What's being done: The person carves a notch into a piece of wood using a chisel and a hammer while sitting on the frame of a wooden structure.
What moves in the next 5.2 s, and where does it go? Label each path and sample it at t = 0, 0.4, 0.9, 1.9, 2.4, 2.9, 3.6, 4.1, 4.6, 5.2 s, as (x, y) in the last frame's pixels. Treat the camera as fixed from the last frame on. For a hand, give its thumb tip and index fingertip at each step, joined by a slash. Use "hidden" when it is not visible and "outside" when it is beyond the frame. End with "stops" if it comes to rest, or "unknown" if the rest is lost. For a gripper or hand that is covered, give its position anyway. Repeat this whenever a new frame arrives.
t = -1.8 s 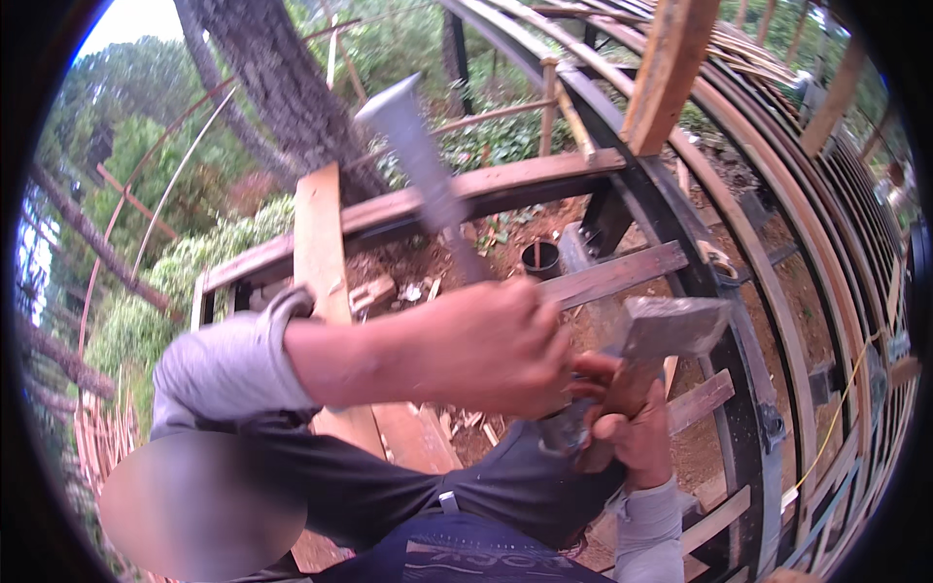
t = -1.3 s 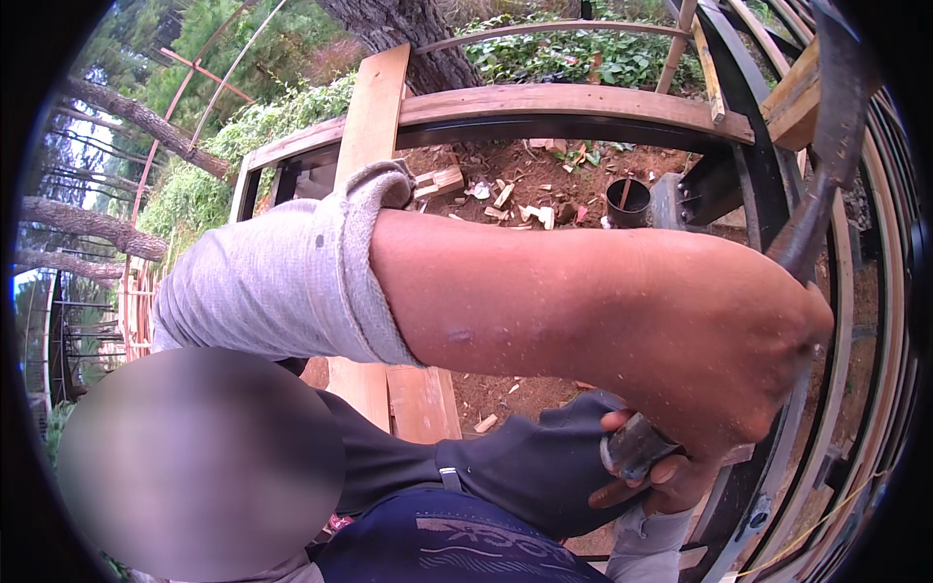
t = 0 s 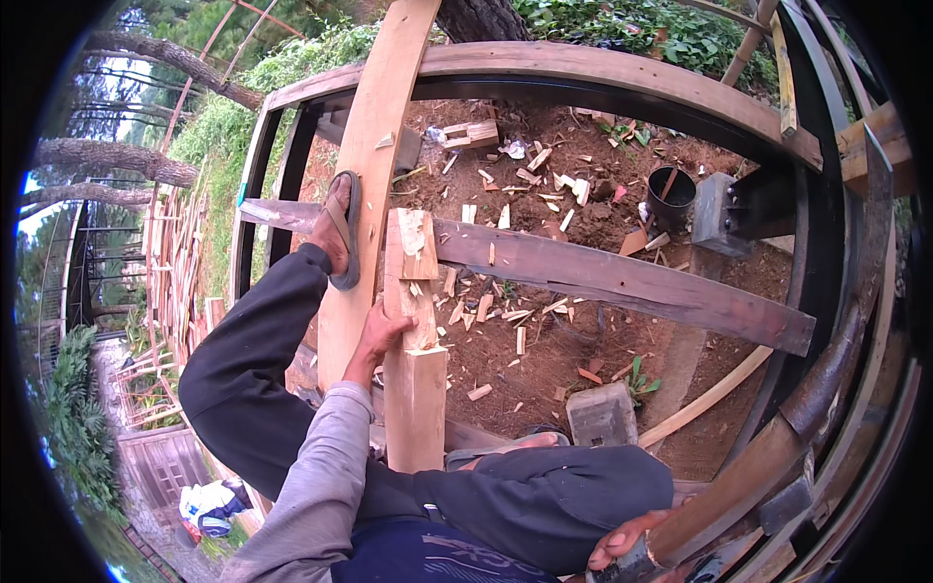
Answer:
chisel with wooden handle: (806, 408) (793, 377) (731, 344) (654, 359) (469, 412) (454, 369) (398, 356) (421, 358) (404, 367) (381, 340)
steel-headed hammer: (758, 532) (750, 517) (692, 500) (643, 506) (507, 514) (523, 477) (470, 467) (467, 479) (468, 476) (437, 471)
notched wooden beam: (415, 347) (410, 350) (408, 351) (273, 404) stops
left hand: (415, 321)/(404, 301) (403, 321)/(416, 315) (427, 294)/(442, 301) (407, 290)/(414, 281) (479, 483)/(491, 473) (482, 418)/(490, 414) (417, 415)/(407, 383) (434, 399)/(439, 394) (420, 402)/(413, 392) (405, 381)/(393, 360)
right hand: (610, 553)/(577, 542) outside/(605, 522) (606, 547)/(641, 442) (561, 497)/(656, 427) (471, 519)/(503, 464) (494, 463)/(508, 423) (437, 468)/(458, 460) (435, 471)/(451, 464) (442, 470)/(458, 461) (414, 467)/(431, 456)

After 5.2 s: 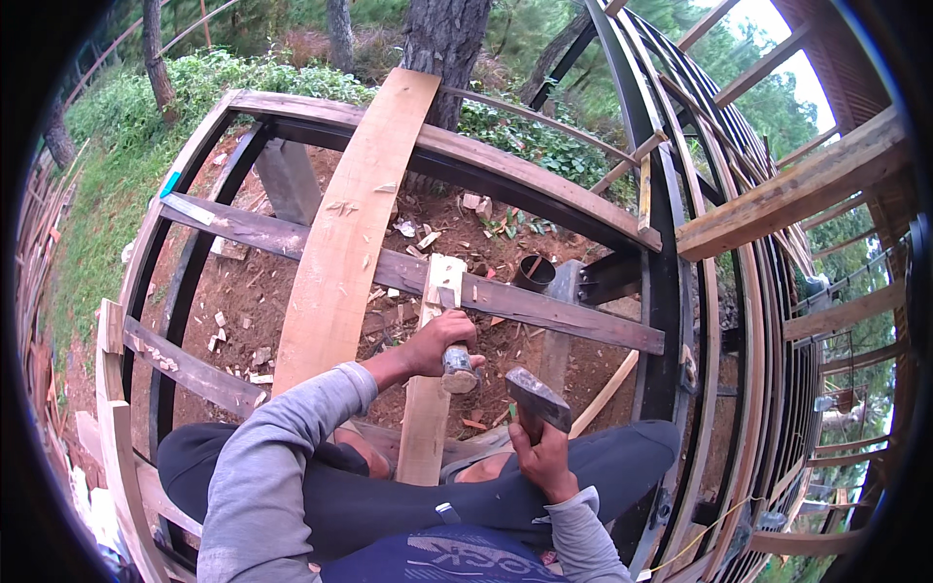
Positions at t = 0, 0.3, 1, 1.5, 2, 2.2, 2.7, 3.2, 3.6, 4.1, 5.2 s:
chisel with wooden handle: (453, 335) (455, 325) (454, 328) (451, 327) (469, 317) (463, 324) stops
steel-headed hammer: (534, 418) (506, 437) (484, 419) (480, 463) (504, 392) (546, 470) (522, 450) (506, 412) (524, 448) (528, 501) (510, 453)
left hand: (482, 363)/(466, 350) (482, 342)/(466, 332) (477, 358)/(468, 346) (470, 352)/(464, 341) (495, 335)/(481, 324) (489, 342)/(477, 332) (490, 351)/(479, 341) (484, 341)/(473, 333) (488, 348)/(479, 339) (488, 352)/(479, 341) (475, 352)/(476, 342)
right hand: (510, 428)/(519, 414) (488, 435)/(498, 414) (487, 436)/(490, 413) (478, 454)/(480, 440) (493, 416)/(509, 412) (507, 444)/(520, 442) (501, 446)/(517, 442) (489, 422)/(505, 422) (499, 438)/(514, 440) (487, 466)/(507, 455) (482, 450)/(505, 429)

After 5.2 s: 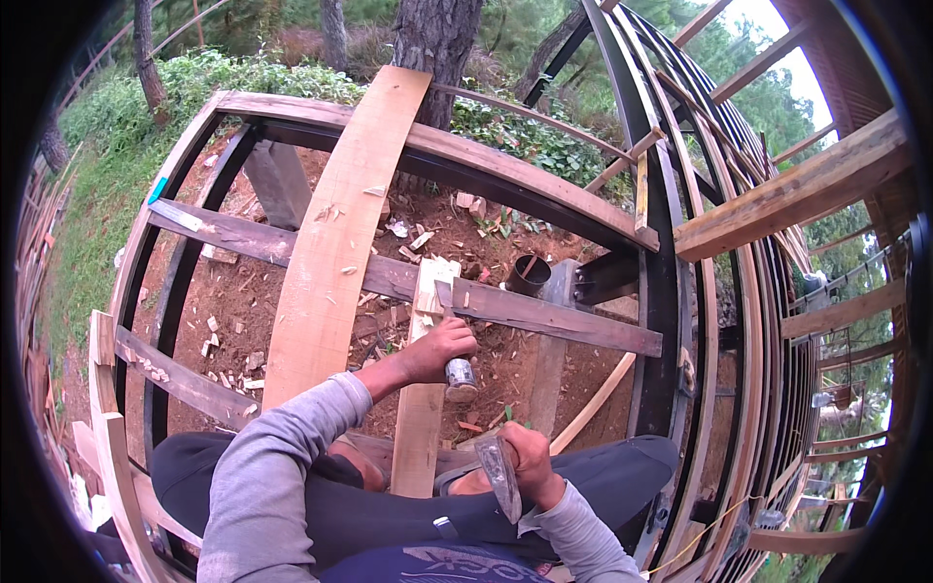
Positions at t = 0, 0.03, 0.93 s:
steel-headed hammer: (501, 469) (502, 466) (489, 403)
left hand: (466, 363)/(467, 353) (466, 362)/(467, 352) (482, 345)/(472, 339)
right hand: (474, 466)/(497, 445) (473, 467)/(498, 443) (481, 415)/(495, 419)

